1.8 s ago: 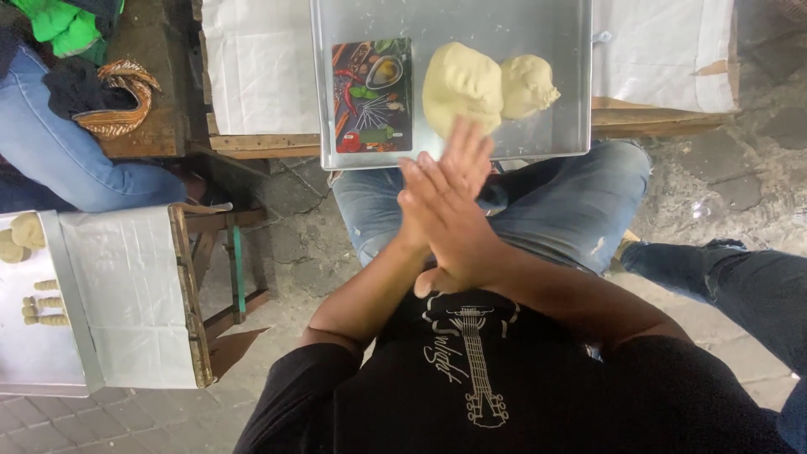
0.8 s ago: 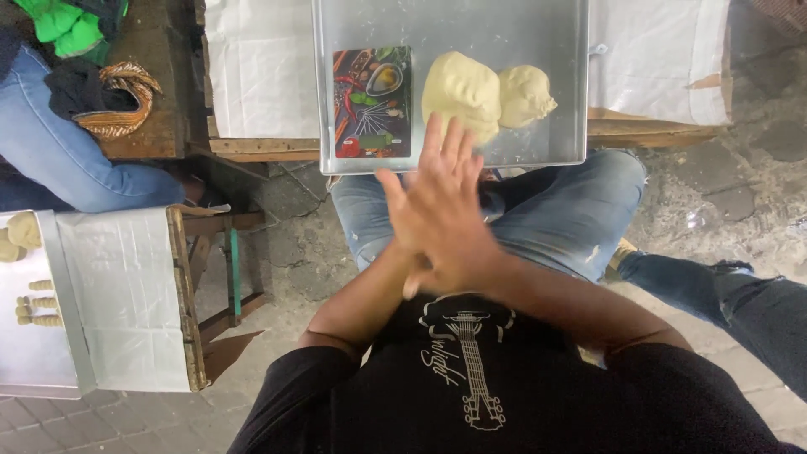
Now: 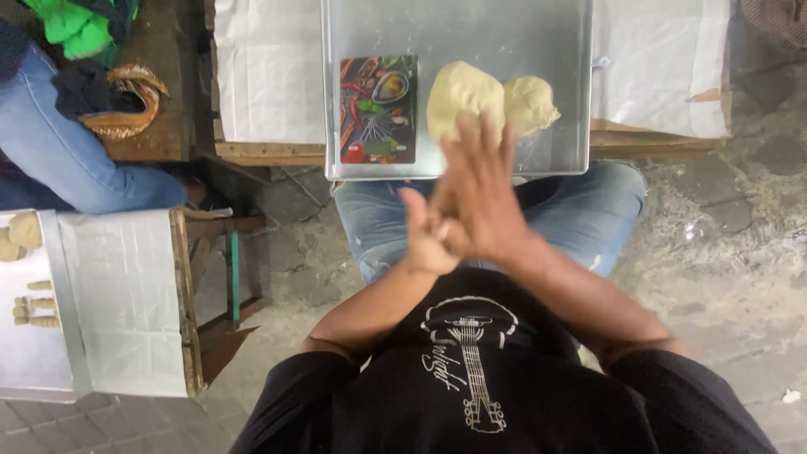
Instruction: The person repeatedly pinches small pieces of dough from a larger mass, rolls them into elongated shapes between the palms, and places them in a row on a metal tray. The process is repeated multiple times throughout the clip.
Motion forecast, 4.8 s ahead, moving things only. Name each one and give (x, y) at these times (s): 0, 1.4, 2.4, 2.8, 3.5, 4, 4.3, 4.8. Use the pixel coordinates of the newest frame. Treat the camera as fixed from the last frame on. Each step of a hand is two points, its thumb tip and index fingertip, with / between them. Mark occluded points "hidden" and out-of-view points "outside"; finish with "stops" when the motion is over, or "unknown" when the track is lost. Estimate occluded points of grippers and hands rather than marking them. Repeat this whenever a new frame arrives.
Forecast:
left hand: (396, 183)/(465, 154) (388, 143)/(487, 85) (389, 144)/(468, 82) (422, 142)/(477, 92) (422, 248)/(425, 153) (401, 178)/(451, 134) (402, 160)/(447, 121) (401, 191)/(426, 124)
right hand: (433, 230)/(443, 133) (578, 160)/(556, 158) (469, 211)/(474, 182) (466, 210)/(485, 136) (420, 230)/(432, 135) (413, 271)/(406, 167) (421, 290)/(416, 182) (425, 267)/(412, 159)

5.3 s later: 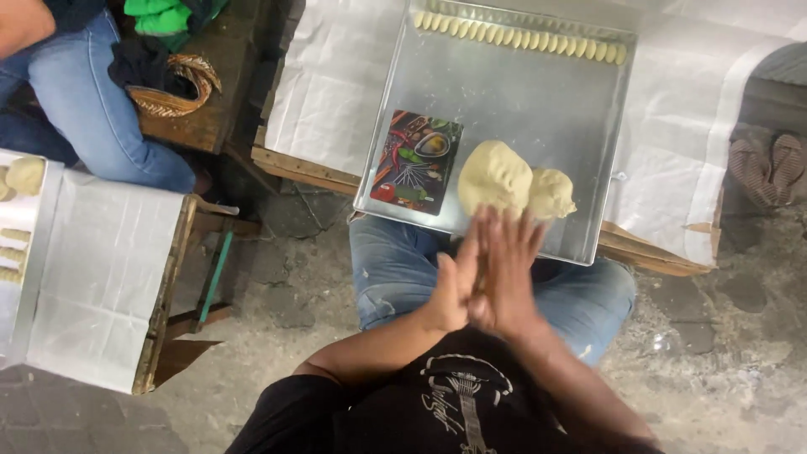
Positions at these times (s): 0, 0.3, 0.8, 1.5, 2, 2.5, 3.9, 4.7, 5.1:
small oval dough piece: hidden hidden hidden (525, 273) (503, 265) (506, 259) (526, 251) (500, 242) (500, 240)
left hand: (435, 254)/(488, 205) (462, 236)/(509, 214) (481, 246)/(503, 198) (471, 234)/(550, 197) (450, 199)/(552, 160) (450, 192)/(547, 147) (508, 255)/(521, 234) (494, 252)/(506, 231) (490, 252)/(501, 227)
right hand: (466, 308)/(490, 218) (469, 343)/(481, 244) (516, 311)/(531, 230) (620, 297)/(617, 189) (489, 281)/(510, 245) (502, 273)/(527, 233) (520, 262)/(533, 232) (510, 250)/(516, 234) (512, 250)/(516, 235)

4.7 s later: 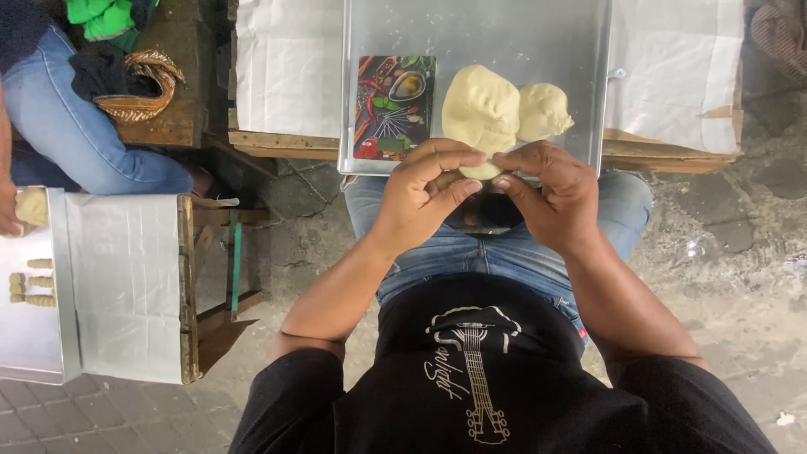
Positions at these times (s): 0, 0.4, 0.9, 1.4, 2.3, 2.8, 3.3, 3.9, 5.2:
small oval dough piece: (480, 170) (480, 168) (487, 171) (491, 176) (500, 183) (492, 172) (469, 151) (445, 164) (453, 157)
left hand: (475, 183)/(482, 156) (470, 184)/(476, 152) (478, 187)/(473, 143) (480, 192)/(481, 160) (486, 192)/(490, 169) (458, 166)/(463, 145) (458, 155)/(460, 129) (437, 168)/(437, 139) (452, 160)/(447, 135)
right hand: (495, 177)/(496, 158) (496, 176)/(497, 159) (494, 184)/(498, 162) (498, 188)/(504, 162) (498, 197)/(504, 169) (490, 186)/(501, 158) (477, 171)/(488, 147) (443, 200)/(443, 142) (466, 192)/(465, 148)

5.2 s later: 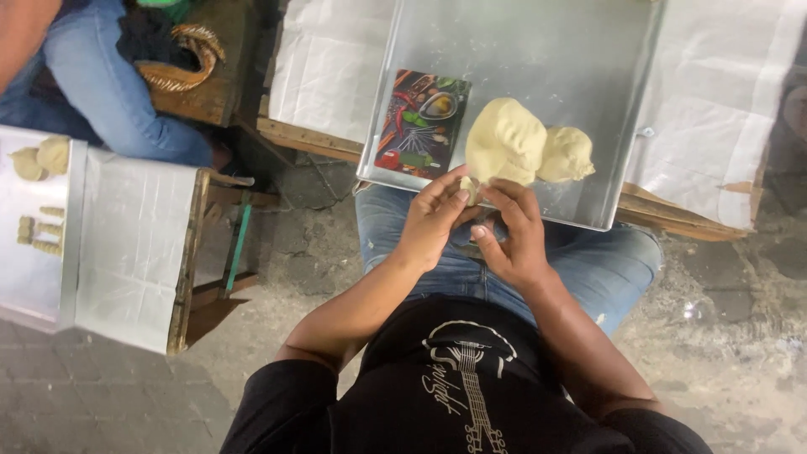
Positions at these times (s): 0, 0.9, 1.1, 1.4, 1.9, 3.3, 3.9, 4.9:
small oval dough piece: (469, 190) (519, 188) (536, 183) (569, 157) (611, 118) (643, 10) (643, 7) hidden
left hand: (468, 192)/(467, 166) (505, 184)/(510, 167) (516, 178)/(524, 162) (556, 158)/(554, 140) (618, 124)/(612, 101) (630, 6)/(629, 7) (608, 12)/(620, 14) (576, 160)/(571, 158)
right hand: (477, 228)/(482, 185) (510, 198)/(533, 176) (525, 189)/(549, 173) (557, 166)/(583, 147) (596, 134)/(617, 111) (640, 219)/(655, 205) (619, 208)/(620, 196) (577, 184)/(586, 180)

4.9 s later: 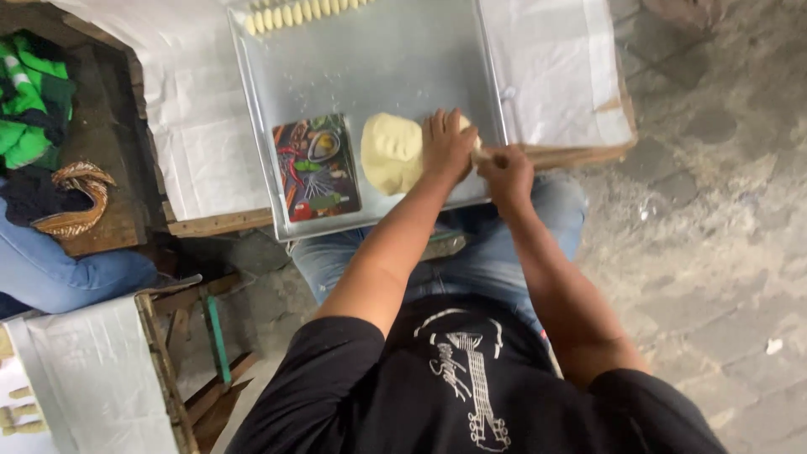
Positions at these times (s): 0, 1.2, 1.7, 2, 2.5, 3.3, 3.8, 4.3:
small pinched dough lump: (480, 155) (380, 237) (404, 230) (419, 218) (458, 193) (357, 182) (311, 177) (378, 196)
left hand: (473, 140)/(468, 139) (365, 224)/(389, 236) (400, 228)/(408, 221) (421, 217)/(423, 207) (447, 190)/(462, 180) (408, 211)/(411, 200) (300, 187)/(295, 158) (374, 199)/(379, 187)
right hand: (483, 161)/(489, 154) (476, 153)/(471, 140) (483, 141)/(484, 138) (486, 151)/(483, 146) (460, 198)/(458, 186) (426, 245)/(427, 186) (452, 278)/(443, 234) (435, 226)/(432, 206)

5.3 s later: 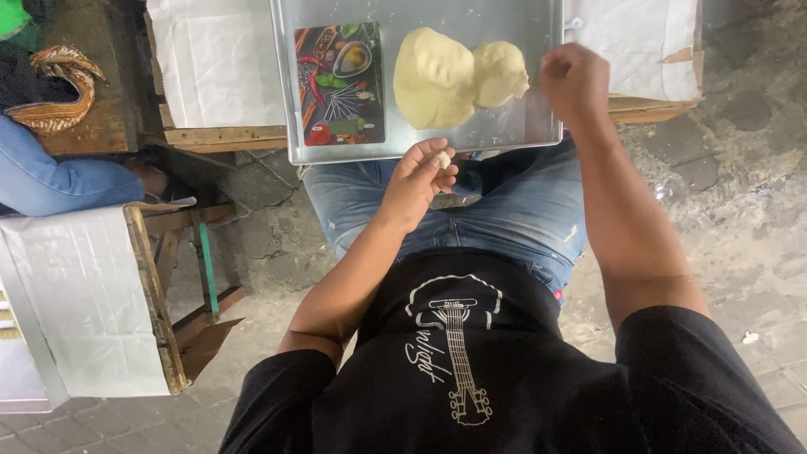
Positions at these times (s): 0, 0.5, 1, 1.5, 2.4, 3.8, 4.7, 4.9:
small pinched dough lump: (444, 160) (437, 161) (456, 151) (450, 156) (459, 170) (480, 162) (471, 176) (477, 183)
left hand: (441, 158)/(445, 145) (436, 162)/(442, 149) (442, 152)/(457, 139) (444, 159)/(451, 144) (452, 166)/(459, 156) (472, 172)/(460, 135) (464, 173)/(464, 178) (467, 183)/(456, 187)
right hand: (552, 63)/(540, 61) (529, 73)/(519, 76) (523, 60)/(518, 47) (519, 58)/(518, 77) (457, 170)/(454, 161) (490, 162)/(480, 158) (455, 206)/(462, 152) (464, 194)/(458, 173)

